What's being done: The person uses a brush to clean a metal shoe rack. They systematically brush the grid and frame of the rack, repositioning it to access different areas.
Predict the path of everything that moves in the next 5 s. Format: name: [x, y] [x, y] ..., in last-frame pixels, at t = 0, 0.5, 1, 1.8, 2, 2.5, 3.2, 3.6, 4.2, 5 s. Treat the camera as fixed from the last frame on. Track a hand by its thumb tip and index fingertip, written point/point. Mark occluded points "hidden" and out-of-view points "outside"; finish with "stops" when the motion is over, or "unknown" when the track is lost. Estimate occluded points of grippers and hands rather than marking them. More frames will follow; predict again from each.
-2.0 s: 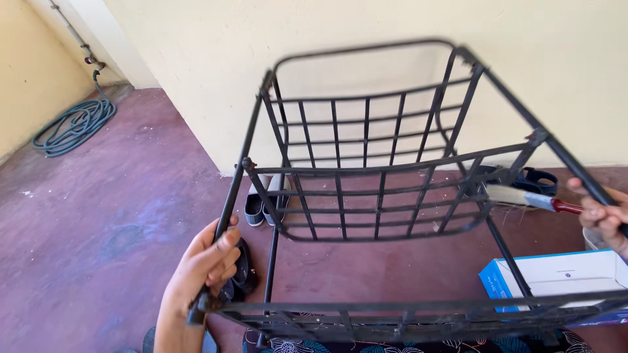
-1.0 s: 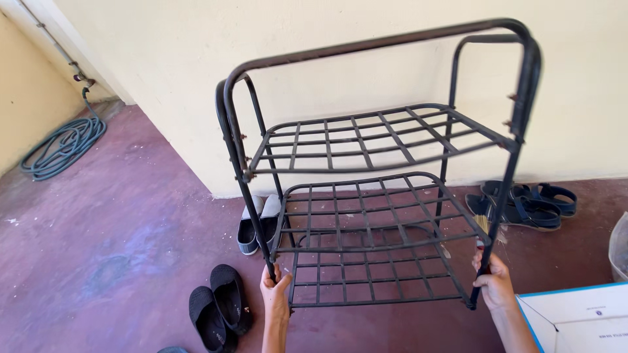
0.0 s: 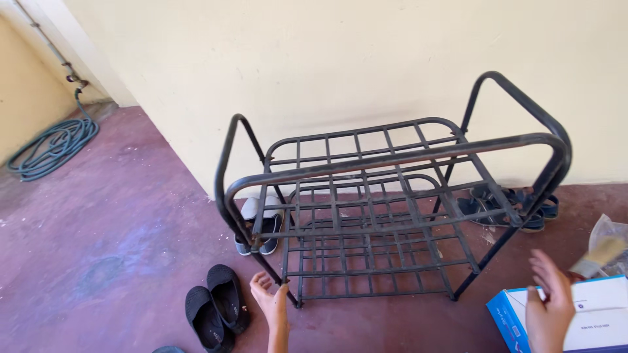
black metal shoe rack: [378, 201] [373, 197] [373, 195] [373, 186] [371, 187] [333, 195] [338, 194] [339, 192] [347, 188] [341, 187]
paintbrush with red handle: [586, 267] [524, 207] [530, 202] [556, 200] [532, 179] [449, 253] [469, 238] [524, 211] [491, 235] [484, 301]
left hand: [287, 285]/[265, 271] [262, 244]/[253, 227] [262, 233]/[257, 216] [268, 225]/[261, 217] [262, 214]/[257, 209] [240, 201]/[226, 190] [404, 154]/[393, 152] [383, 155]/[380, 157] [390, 159]/[401, 145] [388, 157]/[397, 144]
right hand: [529, 288]/[538, 254] [496, 225]/[503, 210] [494, 225]/[506, 212] [522, 222]/[528, 202] [501, 210]/[508, 196] [410, 274]/[422, 269] [472, 284]/[451, 249] [531, 221]/[519, 198] [499, 267]/[507, 268] [474, 318]/[482, 316]

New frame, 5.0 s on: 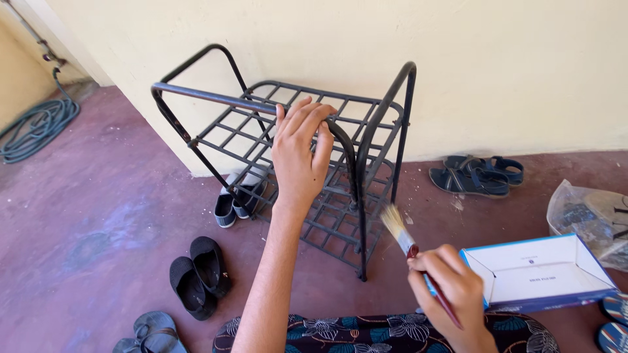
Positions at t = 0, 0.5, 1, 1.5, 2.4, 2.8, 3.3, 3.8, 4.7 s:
black metal shoe rack: [299, 157] [293, 158] [293, 154] [304, 145] [324, 138] [326, 139] [331, 133] [317, 141] [303, 144]
paintbrush with red handle: [410, 249] [406, 253] [412, 206] [421, 174] [405, 180] [414, 200] [412, 205] [414, 215] [421, 205]
left hand: [322, 124]/[332, 112] [325, 123]/[331, 115] [322, 123]/[327, 115] [319, 125]/[325, 116] [316, 125]/[325, 115] [313, 123]/[323, 114] [316, 123]/[327, 119] [365, 182]/[372, 158] [364, 232]/[364, 226]
right hand: [402, 263]/[406, 261] [404, 266]/[407, 264] [426, 213]/[431, 217] [429, 190]/[435, 193] [424, 195]/[428, 200] [422, 209]/[423, 210] [419, 220]/[418, 221] [421, 226]/[421, 226] [429, 222]/[430, 224]

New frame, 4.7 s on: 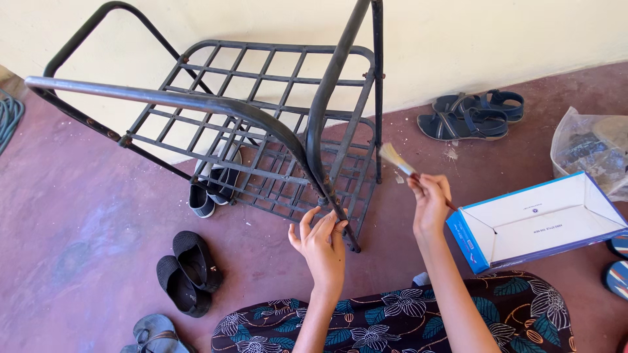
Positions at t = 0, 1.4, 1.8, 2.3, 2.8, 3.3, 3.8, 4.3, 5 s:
black metal shoe rack: [257, 126] [252, 114] [252, 120] [251, 115] [250, 113] [252, 114] [254, 114] [258, 114] [260, 114]
paintbrush with red handle: [410, 173] [406, 168] [393, 189] [399, 192] [403, 188] [395, 218] [386, 217] [392, 214] [392, 188]
left hand: [343, 220]/[343, 212] [340, 221]/[340, 206] [348, 212]/[345, 200] [349, 210]/[346, 205] stops
right hand: [420, 190]/[420, 193] [419, 182]/[420, 183] [411, 183]/[411, 186] [413, 178]/[415, 182] [418, 184]/[419, 186] [411, 206]/[412, 211] [404, 204]/[404, 208] [402, 200]/[401, 204] [403, 198]/[400, 200]

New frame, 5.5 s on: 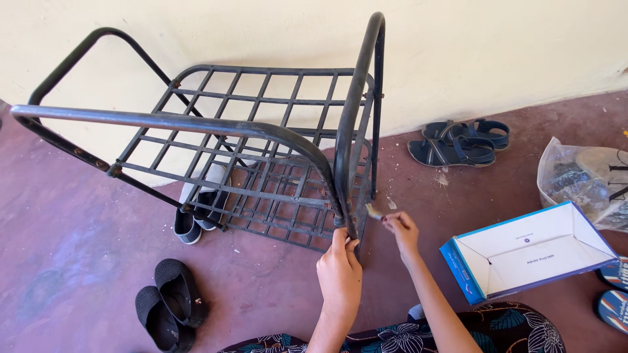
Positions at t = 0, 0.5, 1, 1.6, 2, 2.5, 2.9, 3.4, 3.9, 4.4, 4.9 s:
paintbrush with red handle: [382, 218] [369, 225] [360, 226] [362, 209] [361, 212] [359, 218] [356, 212] [363, 214] [371, 198] [365, 206] [382, 195]
right hand: [394, 222]/[391, 224] [380, 230]/[378, 230] [359, 223]/[361, 221] [355, 217]/[352, 217] [364, 220]/[364, 220] [356, 218]/[356, 211] [354, 212]/[351, 209] [363, 215]/[362, 213] [374, 198]/[374, 195] [368, 201]/[367, 198] [374, 206]/[370, 200]

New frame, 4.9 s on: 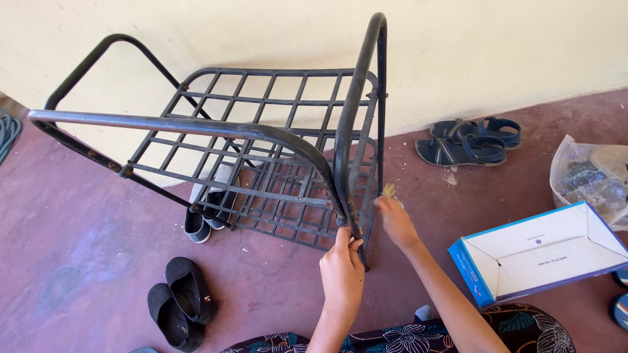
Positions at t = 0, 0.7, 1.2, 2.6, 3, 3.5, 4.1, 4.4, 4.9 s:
paintbrush with red handle: [388, 195] [379, 198] [373, 222] [367, 230] [369, 229] [369, 225] [371, 212] [375, 215] hidden
left hand: [355, 238]/[353, 234] [357, 240]/[355, 235] [355, 235]/[353, 230] [356, 236]/[354, 234] [356, 237]/[353, 233] [355, 236]/[354, 233] [355, 237]/[351, 221] [355, 235]/[352, 223] [359, 232]/[355, 228]
right hand: [379, 206]/[375, 200] [377, 193]/[377, 189] [371, 221]/[370, 218] [360, 241]/[359, 236] [370, 225]/[372, 225] [363, 226]/[366, 223] [361, 215]/[362, 214] [362, 212]/[360, 212] [366, 214]/[363, 200]

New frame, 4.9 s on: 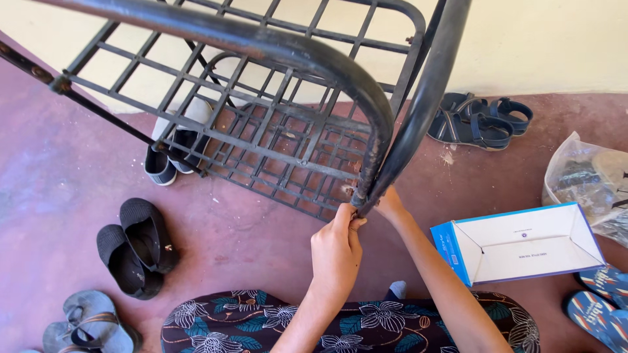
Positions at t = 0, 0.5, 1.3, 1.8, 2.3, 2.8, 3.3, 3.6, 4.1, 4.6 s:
paintbrush with red handle: hidden hidden [373, 205] [366, 210] [369, 181] [368, 181] [376, 176] [380, 173] [397, 186] [435, 205]
left hand: [358, 218]/[354, 214] [358, 219]/[354, 214] [356, 220]/[354, 214] [355, 217]/[353, 213] [353, 219]/[351, 213] [350, 223]/[351, 201] [350, 222]/[350, 207] [353, 223]/[351, 217] [354, 224]/[352, 217] [357, 225]/[354, 221]
right hand: [358, 192]/[356, 175] [364, 187]/[364, 172] [375, 203]/[373, 204] [375, 217]/[374, 216] [368, 194]/[366, 191] [365, 190]/[363, 186] [369, 186]/[367, 182] [380, 181]/[378, 180] [402, 198]/[398, 197] [431, 212]/[428, 208]

